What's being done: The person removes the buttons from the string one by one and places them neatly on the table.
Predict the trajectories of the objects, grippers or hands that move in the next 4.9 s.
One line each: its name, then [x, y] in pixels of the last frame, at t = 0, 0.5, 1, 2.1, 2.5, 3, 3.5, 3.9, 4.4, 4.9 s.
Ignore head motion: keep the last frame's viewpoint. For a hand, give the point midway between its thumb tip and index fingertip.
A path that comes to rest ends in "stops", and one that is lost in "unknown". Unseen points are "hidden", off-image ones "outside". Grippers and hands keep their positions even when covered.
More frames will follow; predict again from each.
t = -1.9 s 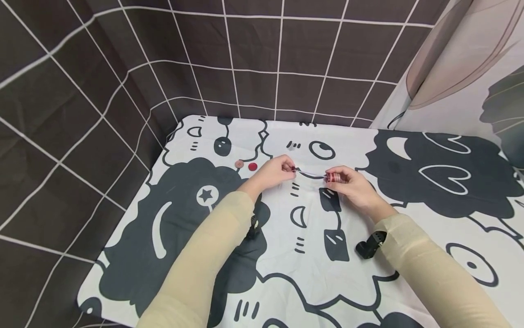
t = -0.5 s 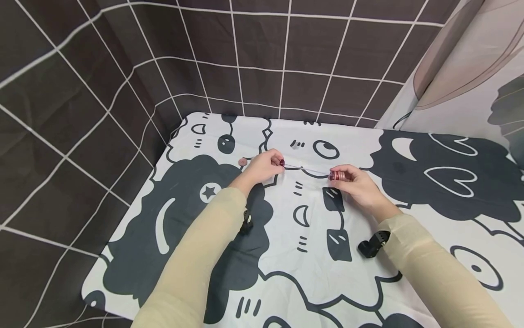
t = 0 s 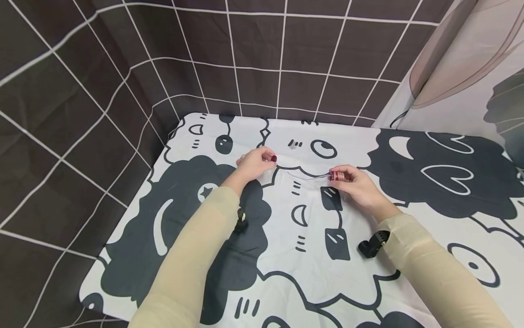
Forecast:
dark red button: [273, 159] [269, 158] [267, 163] hidden hidden hidden hidden [268, 168] stops
left hand: [278, 159] [273, 159] [272, 164] [278, 163] [286, 163] [297, 165] [306, 170] [315, 173] [327, 174] [332, 179]

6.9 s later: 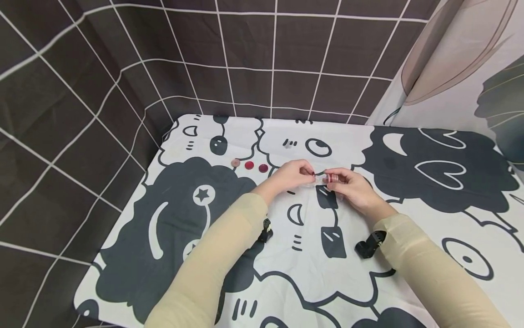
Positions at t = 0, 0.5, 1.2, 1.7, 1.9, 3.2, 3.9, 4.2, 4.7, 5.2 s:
dark red button: [313, 174] [306, 171] [296, 168] [291, 165] [286, 165] [271, 162] [273, 166] [274, 169] [275, 170] hidden
left hand: [319, 176] [311, 174] [302, 170] [295, 167] [291, 166] [276, 163] [279, 168] [279, 171] [281, 172] [292, 163]

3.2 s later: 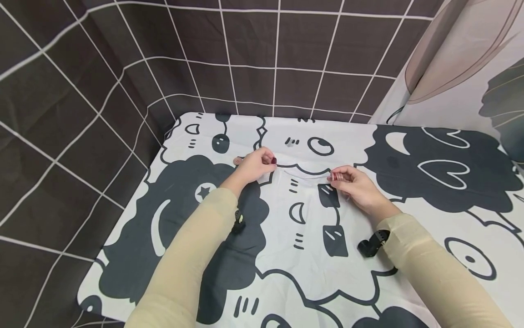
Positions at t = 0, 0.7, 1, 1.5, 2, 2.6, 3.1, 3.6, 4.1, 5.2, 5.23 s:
left hand: [278, 162] [281, 166] [281, 169] [283, 170] [294, 162] [310, 163] [322, 171] [331, 175] [335, 176] stops

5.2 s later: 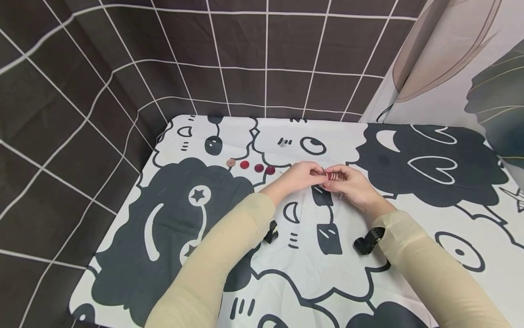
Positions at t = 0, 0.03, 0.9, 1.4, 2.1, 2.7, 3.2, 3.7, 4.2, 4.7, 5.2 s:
pale pink button: hidden hidden hidden [314, 171] [307, 169] [300, 164] [290, 160] [282, 158] [273, 156] [264, 155] [255, 155]
left hand: [330, 176] [330, 176] [330, 176] [320, 173] [311, 169] [305, 164] [295, 162] [287, 159] [278, 156] [269, 155] [258, 156]

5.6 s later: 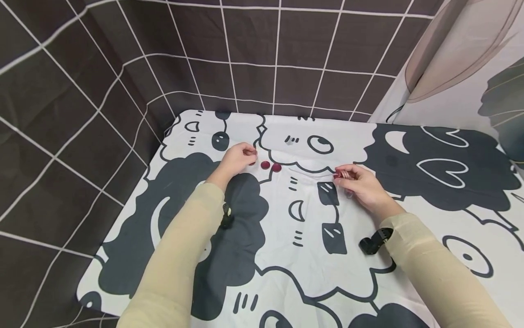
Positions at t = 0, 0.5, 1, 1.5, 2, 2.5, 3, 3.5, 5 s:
pale pink button: [255, 153] [250, 154] [238, 154] hidden hidden hidden hidden hidden hidden
left hand: [258, 154] [253, 154] [242, 155] [238, 160] [240, 161] [239, 162] [238, 165] [239, 164] [274, 157]

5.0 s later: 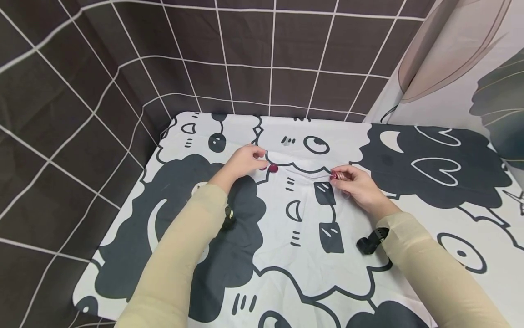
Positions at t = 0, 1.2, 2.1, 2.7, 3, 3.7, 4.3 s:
left hand: [270, 158] [304, 165] [325, 172] [333, 174] [334, 174] [330, 175] [328, 175]

